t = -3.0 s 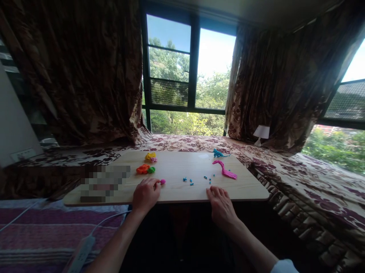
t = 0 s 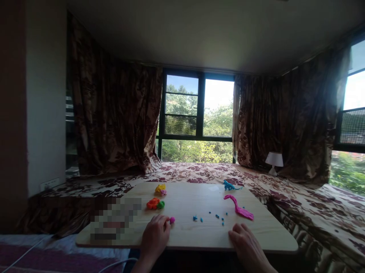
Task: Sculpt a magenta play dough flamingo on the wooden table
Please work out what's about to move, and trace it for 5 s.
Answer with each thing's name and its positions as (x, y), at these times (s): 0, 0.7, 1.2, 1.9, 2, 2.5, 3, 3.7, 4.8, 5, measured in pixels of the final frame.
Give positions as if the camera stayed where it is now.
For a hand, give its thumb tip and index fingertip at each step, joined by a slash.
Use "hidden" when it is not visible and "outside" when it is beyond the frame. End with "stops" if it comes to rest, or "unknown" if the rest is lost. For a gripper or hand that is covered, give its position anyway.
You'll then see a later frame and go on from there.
left hand: (168, 220)/(170, 222) (168, 221)/(171, 221) (168, 220)/(171, 221) (168, 221)/(171, 221) (168, 221)/(171, 221) (172, 220)/(173, 218) (173, 220)/(173, 219) (172, 220)/(173, 220) (182, 217)/(195, 210) (185, 219)/(199, 213)
right hand: (237, 236)/(231, 241) (238, 250)/(224, 230) (237, 248)/(226, 229) (247, 249)/(233, 232) (246, 255)/(232, 233) (237, 263)/(231, 234) (242, 258)/(232, 235) (238, 234)/(233, 233) outside/(183, 244) outside/(187, 237)

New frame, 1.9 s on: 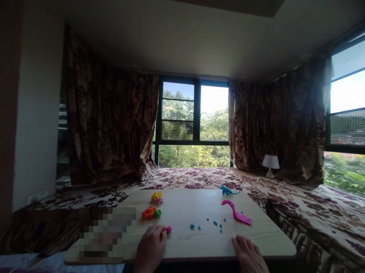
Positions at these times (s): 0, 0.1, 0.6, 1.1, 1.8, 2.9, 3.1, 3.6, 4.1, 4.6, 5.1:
left hand: (164, 231)/(168, 231) (165, 231)/(168, 231) (169, 230)/(170, 228) (170, 230)/(170, 228) (169, 230)/(170, 229) (179, 226)/(192, 218) (183, 228)/(197, 221) (180, 224)/(193, 217) (181, 223)/(195, 218) (186, 223)/(195, 221) (177, 229)/(181, 225)
right hand: (247, 258)/(232, 240) (245, 264)/(231, 241) outside/(230, 241) (241, 267)/(230, 242) (236, 242)/(232, 241) outside/(180, 255) outside/(184, 247) (195, 272)/(187, 250) (197, 266)/(189, 255) (208, 229)/(205, 229) (206, 219)/(202, 220)

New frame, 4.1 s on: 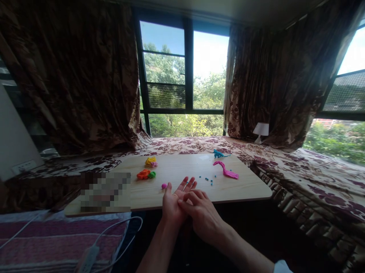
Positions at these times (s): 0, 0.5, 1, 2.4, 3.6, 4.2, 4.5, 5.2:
larger blue play dough lump: (186, 183) (186, 183) (186, 183) (186, 183) (186, 183) (186, 183) (186, 183) (180, 190)
left hand: (171, 183)/(185, 178) (176, 183)/(186, 180) (168, 187)/(172, 184) (159, 187)/(174, 177) (162, 185)/(176, 177) (160, 186)/(171, 180) (156, 188)/(166, 181) (179, 190)/(177, 184)
right hand: (186, 214)/(179, 207) (198, 186)/(195, 186) (196, 178)/(193, 179) (176, 235)/(164, 209) (179, 229)/(165, 211) (193, 185)/(189, 184) (198, 178)/(198, 180) (182, 189)/(177, 188)

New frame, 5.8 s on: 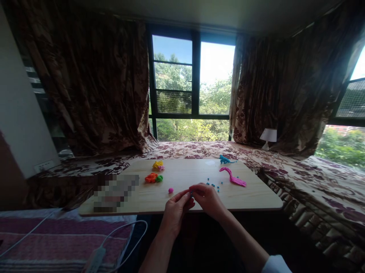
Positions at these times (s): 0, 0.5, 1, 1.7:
larger blue play dough lump: (190, 193) (191, 195) (179, 190) (176, 192)
left hand: (191, 194)/(190, 189) (190, 194)/(190, 195) (180, 190)/(180, 191) (177, 191)/(177, 190)
right hand: (193, 193)/(189, 190) (196, 191)/(193, 193) (184, 218)/(176, 218) (185, 232)/(174, 212)

